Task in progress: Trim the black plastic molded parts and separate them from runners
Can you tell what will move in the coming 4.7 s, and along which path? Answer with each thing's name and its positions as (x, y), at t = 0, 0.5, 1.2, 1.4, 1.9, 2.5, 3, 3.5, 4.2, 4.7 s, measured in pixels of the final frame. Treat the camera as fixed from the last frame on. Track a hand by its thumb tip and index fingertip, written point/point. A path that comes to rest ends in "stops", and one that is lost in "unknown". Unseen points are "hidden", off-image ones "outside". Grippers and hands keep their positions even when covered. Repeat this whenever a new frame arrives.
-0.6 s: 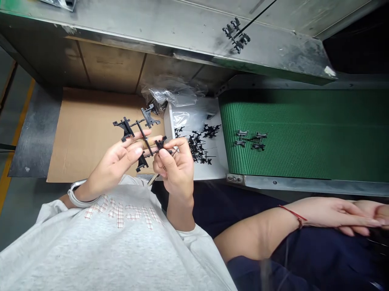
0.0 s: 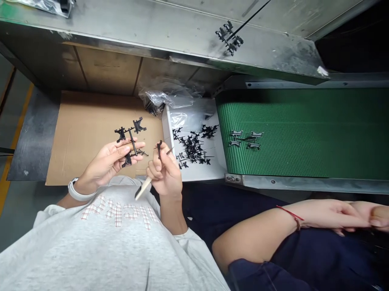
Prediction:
black plastic molded parts: (130, 141) (137, 150) (137, 150) (139, 146) (136, 145) (127, 148) (134, 150) (136, 153) (133, 150) (137, 155)
black plastic runner: (133, 144) (138, 155) (137, 156) (137, 154) (132, 150) hidden hidden hidden hidden hidden
left hand: (136, 148)/(138, 142) (140, 149)/(140, 156) (132, 139)/(128, 151) (135, 141)/(129, 149) (131, 135)/(125, 145) (133, 139)/(131, 148) (131, 138)/(131, 148) (136, 146)/(137, 157) (134, 146)/(132, 151) (135, 145)/(136, 152)
right hand: (160, 149)/(157, 146) (151, 142)/(155, 151) (147, 145)/(145, 151) (146, 145)/(147, 148) (142, 144)/(144, 152) (155, 147)/(153, 148) (143, 147)/(143, 154) (141, 149)/(140, 155) (147, 150)/(147, 152) (147, 158)/(147, 154)

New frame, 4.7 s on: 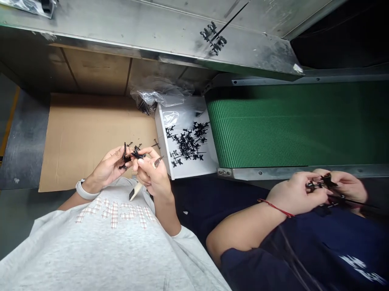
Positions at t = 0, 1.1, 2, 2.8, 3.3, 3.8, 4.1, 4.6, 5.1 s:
black plastic molded parts: (130, 156) (109, 151) (119, 154) (123, 156) (126, 158) (128, 159) (130, 161) stops
small trimming knife: (142, 183) (148, 139) (141, 158) (137, 156) hidden hidden hidden hidden hidden
left hand: (127, 147)/(129, 154) (106, 141)/(105, 146) (118, 145)/(120, 151) (121, 143)/(123, 153) (128, 150)/(124, 160) (128, 153)/(129, 165) (128, 154)/(130, 169) (127, 160)/(128, 174) (128, 162)/(130, 175)
right hand: (139, 159)/(140, 154) (132, 133)/(132, 130) (137, 147)/(126, 149) (133, 155)/(128, 155) (123, 169)/(128, 154) (124, 170)/(130, 157) (125, 171)/(130, 157) (128, 175)/(131, 158) (129, 177)/(130, 160)

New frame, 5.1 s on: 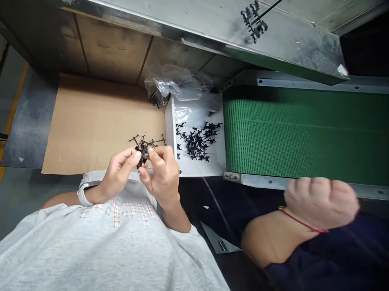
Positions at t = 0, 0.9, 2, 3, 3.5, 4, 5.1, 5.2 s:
black plastic molded parts: (143, 154) (141, 157) (142, 159) (146, 160) stops
small trimming knife: hidden (152, 163) (157, 169) (162, 171) (161, 174) stops
left hand: (140, 152)/(139, 166) (141, 148)/(141, 165) (139, 153)/(145, 167) (145, 154)/(146, 172) (144, 155)/(143, 174) stops
right hand: (141, 168)/(144, 150) (152, 164)/(149, 162) (138, 179)/(146, 162) (137, 173)/(153, 166) (136, 175)/(150, 167) (137, 179)/(152, 169) (142, 177)/(150, 171) (142, 177)/(150, 170)

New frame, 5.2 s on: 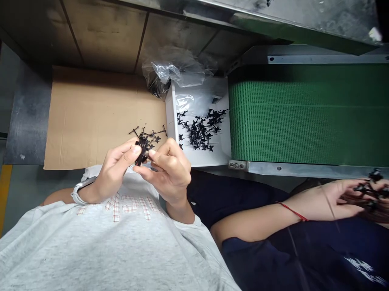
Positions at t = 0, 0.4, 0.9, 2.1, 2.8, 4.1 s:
small trimming knife: (157, 163) (157, 164) (159, 164) (162, 165) (163, 166) (165, 167)
right hand: (137, 167)/(145, 160) (138, 167)/(146, 160) (135, 170)/(148, 159) (137, 168)/(150, 159) (137, 168)/(150, 158) (135, 170)/(154, 163)

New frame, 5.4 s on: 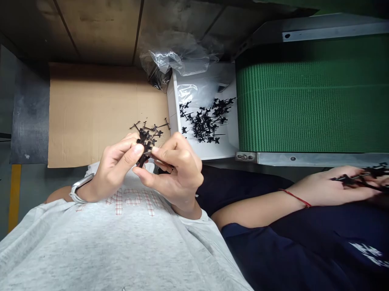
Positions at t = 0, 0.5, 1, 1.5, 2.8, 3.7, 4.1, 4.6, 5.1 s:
left hand: (143, 145)/(135, 167) (143, 147)/(138, 168) (143, 146)/(135, 166) (141, 144)/(137, 168) (138, 145)/(138, 169) (139, 144)/(133, 166) (143, 131)/(135, 158) (150, 144)/(146, 169) (149, 145)/(146, 172)
right hand: (129, 162)/(149, 159) (131, 163)/(151, 160) (129, 162)/(148, 159) (134, 165)/(149, 159) (130, 164)/(149, 158) (134, 164)/(147, 157) (132, 168)/(154, 151) (137, 168)/(159, 153) (137, 172)/(157, 158)

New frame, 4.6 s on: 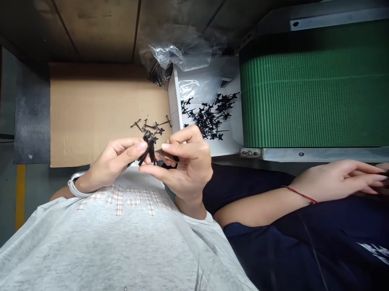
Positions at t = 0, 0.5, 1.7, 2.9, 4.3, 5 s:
black plastic molded parts: (148, 150) (147, 153) (148, 152) (149, 153) (146, 153) (141, 143)
small trimming knife: (169, 156) (167, 158) (167, 161) (168, 162) (165, 164) (165, 148)
left hand: (149, 141)/(147, 167) (149, 141)/(146, 170) (146, 144)/(147, 170) (147, 145)/(147, 171) (147, 143)/(145, 168) (143, 127)/(127, 153)
right hand: (137, 166)/(159, 149) (137, 170)/(157, 155) (137, 166)/(156, 157) (138, 166)/(156, 158) (137, 165)/(154, 158) (139, 155)/(167, 139)

